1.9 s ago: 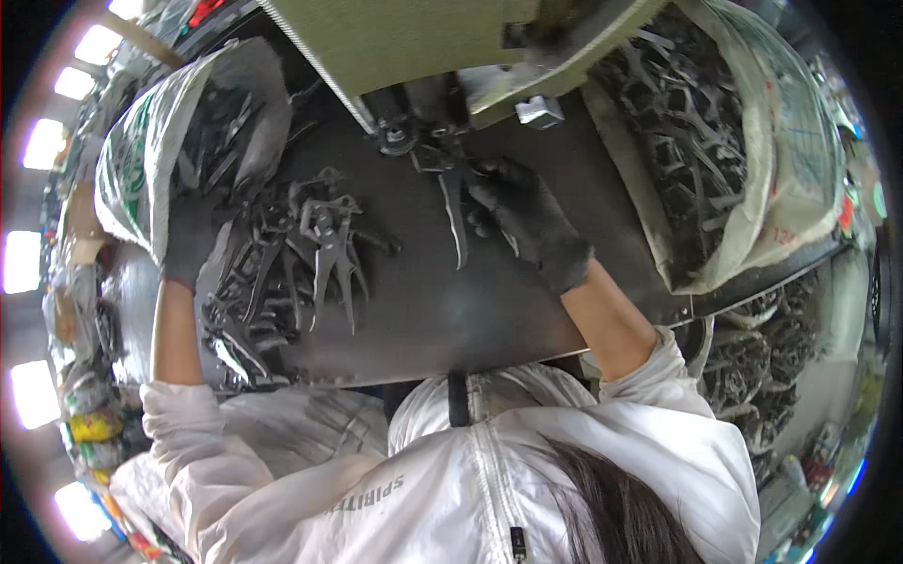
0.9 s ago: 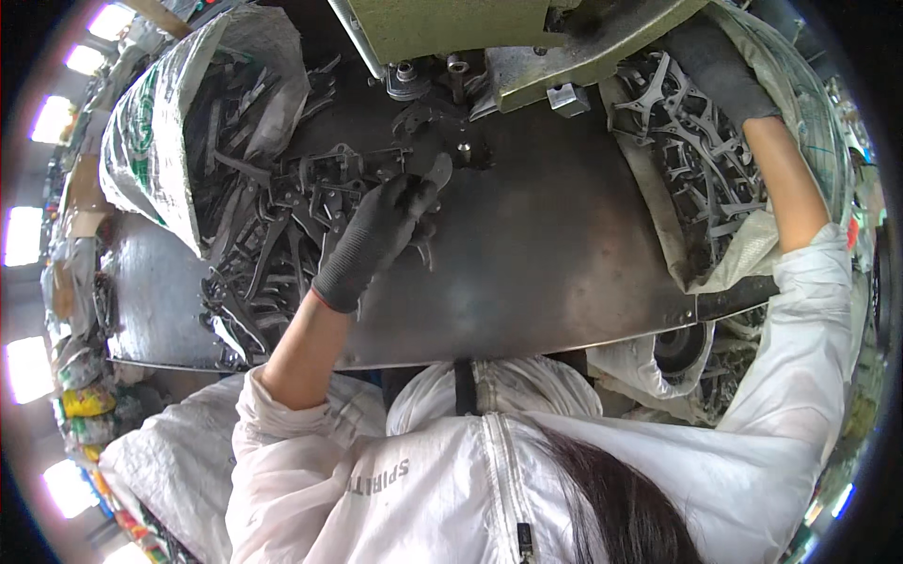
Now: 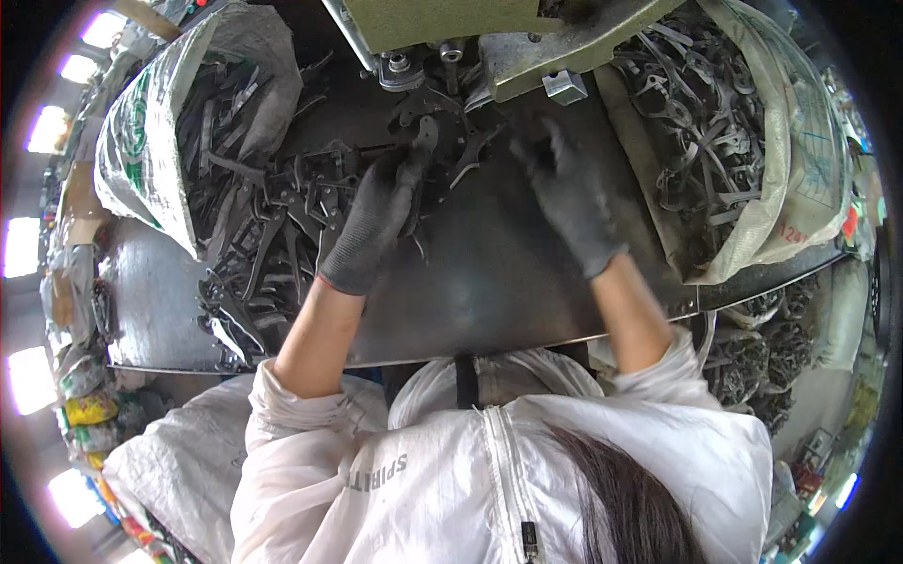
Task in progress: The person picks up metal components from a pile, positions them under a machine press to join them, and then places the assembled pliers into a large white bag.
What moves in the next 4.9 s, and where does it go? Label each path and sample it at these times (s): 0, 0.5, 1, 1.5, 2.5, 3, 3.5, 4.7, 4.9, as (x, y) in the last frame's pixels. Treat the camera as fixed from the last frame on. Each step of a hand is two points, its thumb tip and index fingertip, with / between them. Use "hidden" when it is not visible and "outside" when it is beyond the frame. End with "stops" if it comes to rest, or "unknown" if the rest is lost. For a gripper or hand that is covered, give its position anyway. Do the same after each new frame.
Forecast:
metal plier handle: (422, 144) (420, 144) (433, 133) (422, 141) (462, 185) (383, 257) (383, 257) (383, 257) hidden
forked metal plier body: (483, 141) (482, 126) (462, 123) (453, 126) (473, 136) hidden hidden (372, 192) hidden
metal plier handle: hidden hidden hidden hidden (379, 158) (400, 154) (444, 137) (461, 188) (482, 211)
forked metal plier body: hidden hidden hidden hidden hidden hidden (476, 123) (472, 136) (478, 157)
metal plier handle: hidden hidden hidden hidden hidden hidden hidden (290, 168) (463, 179)
left hand: (417, 156)/(418, 158) (415, 154)/(415, 154) (435, 140)/(449, 134) (415, 169)/(422, 155) (356, 183)/(352, 139) (400, 180)/(408, 169) (440, 150)/(446, 144) (284, 157)/(292, 124) (451, 219)/(458, 176)
right hand: (505, 153)/(536, 128) (498, 141)/(513, 124) (480, 129)/(474, 120) (471, 139)/(467, 130) (488, 170)/(478, 162) (698, 146)/(686, 131) (492, 124)/(480, 124) (485, 163)/(480, 161) (471, 169)/(469, 155)

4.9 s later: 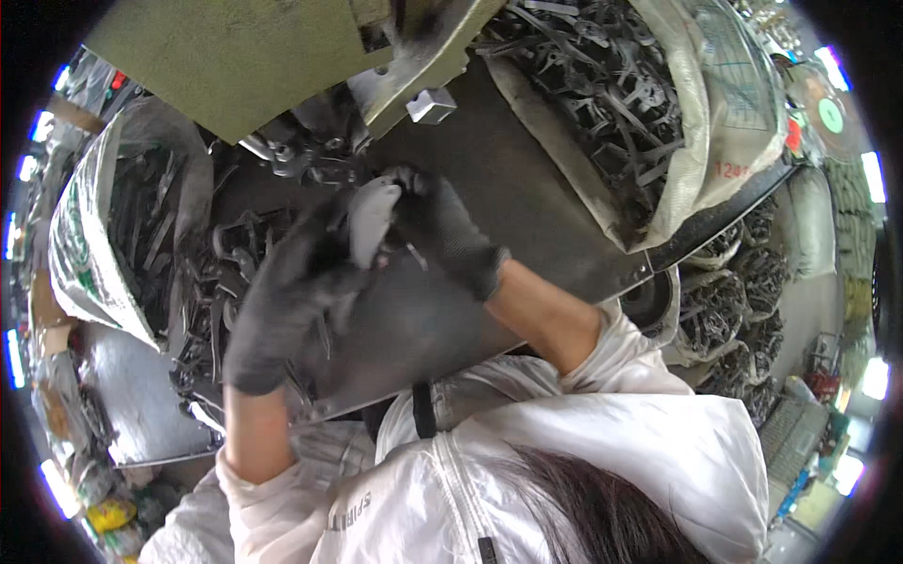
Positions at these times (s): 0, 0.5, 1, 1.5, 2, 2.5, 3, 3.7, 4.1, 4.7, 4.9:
metal plier handle: (402, 243) (324, 311) (324, 311) (324, 311) (324, 311) (324, 311) (324, 311) hidden hidden hidden hidden
forked metal plier body: (388, 190) hidden hidden hidden hidden (296, 252) (296, 252) hidden hidden hidden hidden
metal plier handle: (367, 223) (345, 206) (329, 211) (326, 190) (323, 187) (339, 224) (371, 232) (347, 323) stops
forked metal plier body: hidden hidden (474, 153) (450, 134) (347, 172) (346, 179) (347, 180) (314, 242) (297, 279) stops
metal plier handle: hidden hidden hidden hidden hidden hidden hidden (327, 208) (342, 184) (334, 174) (350, 221)
forked metal plier body: hidden hidden hidden hidden hidden hidden hidden hidden (427, 156) (377, 167) (379, 167)
left hand: (358, 269)/(360, 222) (352, 233)/(341, 224) (342, 239)/(338, 229) (326, 213)/(336, 203) (337, 197)/(352, 182) (160, 234)/(159, 228) (155, 233)/(159, 226) (337, 228)/(355, 221) (334, 209)/(346, 200) (344, 204)/(355, 201) (260, 191)/(262, 177)
right hand: (379, 207)/(374, 193) (613, 122)/(613, 88) (522, 170)/(495, 156) (466, 142)/(471, 105) (377, 182)/(374, 172) (389, 188)/(381, 174) (391, 198)/(385, 187) (568, 103)/(565, 68) (430, 153)/(410, 141) (389, 194)/(379, 172) (398, 193)/(386, 174)

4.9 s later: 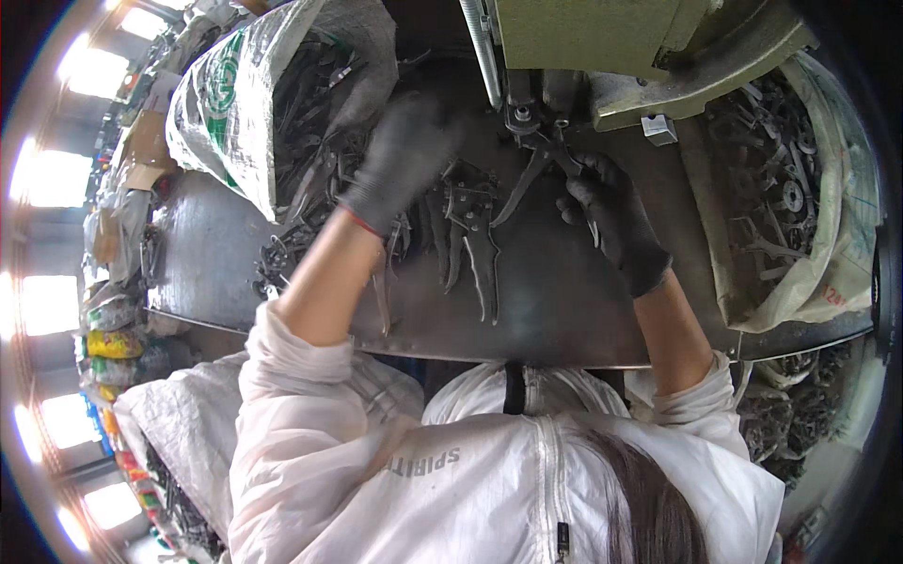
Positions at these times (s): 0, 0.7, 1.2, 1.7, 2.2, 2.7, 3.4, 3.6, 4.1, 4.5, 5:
metal plier handle: (519, 188) (503, 202) (527, 206) (557, 240) (400, 197) stops
forked metal plier body: (556, 152) (543, 157) (560, 159) (553, 189) (404, 205) stops
metal plier handle: hidden hidden (379, 92) (531, 172) (501, 157) (567, 152) (515, 142) (521, 139) (512, 141) (540, 180) (523, 193)
forked metal plier body: hidden hidden hidden hidden hidden (571, 142) (549, 141) (552, 140) (548, 139) (557, 151) (552, 149)
left hand: (439, 123)/(444, 112) (296, 93)/(286, 75) (364, 112)/(361, 94) (529, 212)/(532, 200) (500, 179)/(510, 184) (528, 162)/(529, 161) (514, 159)/(519, 150) (519, 163)/(525, 160) (510, 173)/(520, 166) (364, 83)/(370, 65) (295, 89)/(297, 78)
right hand: (572, 183)/(564, 161) (562, 189)/(554, 163) (572, 182)/(564, 164) (552, 189)/(546, 176) (592, 125)/(590, 115) (594, 140)/(578, 143) (557, 154)/(556, 145) (561, 154)/(559, 149) (563, 157)/(561, 151) (568, 164)/(564, 163) (566, 167)/(561, 172)

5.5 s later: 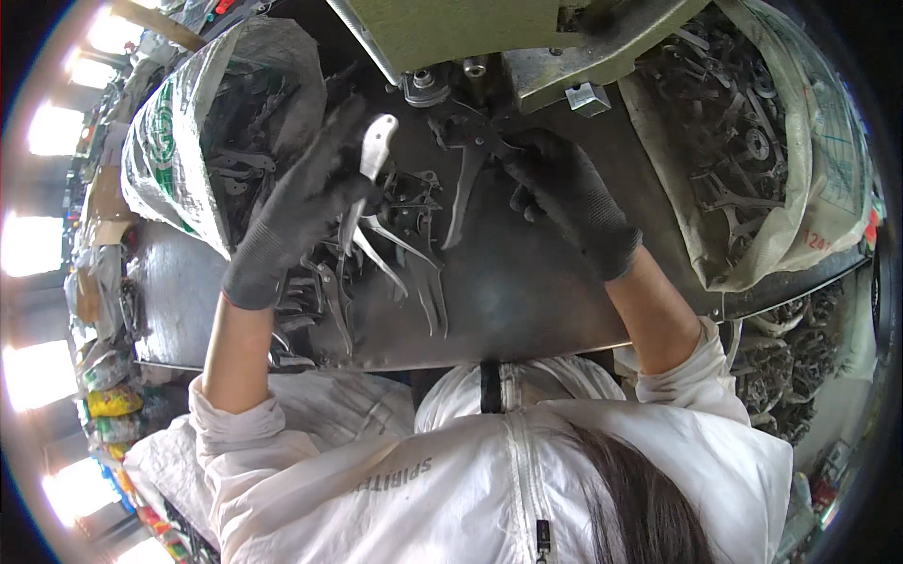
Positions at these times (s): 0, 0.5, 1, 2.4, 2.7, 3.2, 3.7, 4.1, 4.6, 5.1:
metal plier handle: (463, 197) (475, 189) (524, 196) (438, 267) (438, 267) (438, 267) (438, 267) (438, 267) (438, 267) hidden
forked metal plier body: (488, 140) (501, 141) (505, 143) hidden hidden hidden (404, 238) (404, 238) (404, 238) hidden
metal plier handle: (371, 162) (420, 168) (414, 166) (533, 193) (453, 159) (471, 144) (467, 185) (451, 184) (484, 201) (465, 260)
forked metal plier body: hidden hidden hidden hidden (647, 125) (504, 137) (499, 145) (491, 140) (499, 147) (442, 271)
metal plier handle: hidden hidden hidden hidden hidden hidden hidden hidden (355, 157) (469, 189)
left hand: (365, 187)/(362, 118) (432, 198)/(430, 195) (431, 198)/(425, 194) (501, 228)/(509, 202) (458, 192)/(459, 185) (475, 152)/(479, 149) (347, 128)/(350, 122) (251, 154)/(254, 146) (347, 169)/(340, 128) (459, 196)/(444, 171)
right hand: (509, 152)/(505, 154) (519, 148)/(514, 148) (525, 153)/(520, 152) (757, 199)/(752, 172) (676, 162)/(673, 131) (514, 155)/(509, 138) (516, 158)/(505, 152) (509, 158)/(502, 147) (514, 175)/(505, 169) (646, 62)/(650, 55)

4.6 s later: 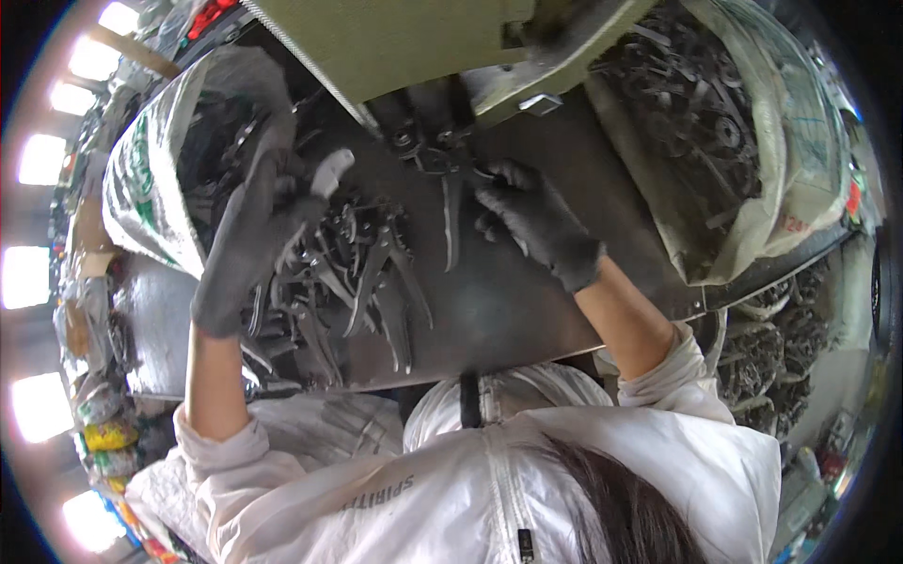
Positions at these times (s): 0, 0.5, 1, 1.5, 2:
metal plier handle: (451, 219) (438, 278) stops
forked metal plier body: (463, 164) (416, 290) stops
metal plier handle: (322, 186) (436, 208) (420, 175) (441, 164) (427, 168)
forked metal plier body: hidden hidden (508, 141) (483, 157) (465, 162)
left hand: (315, 199)/(306, 158) (427, 216)/(411, 192) (418, 193)/(425, 189) (437, 177)/(442, 167) (419, 206)/(423, 187)
right hand: (478, 191)/(470, 186) (606, 64)/(610, 57) (563, 147)/(556, 134) (495, 163)/(482, 157) (466, 170)/(456, 153)

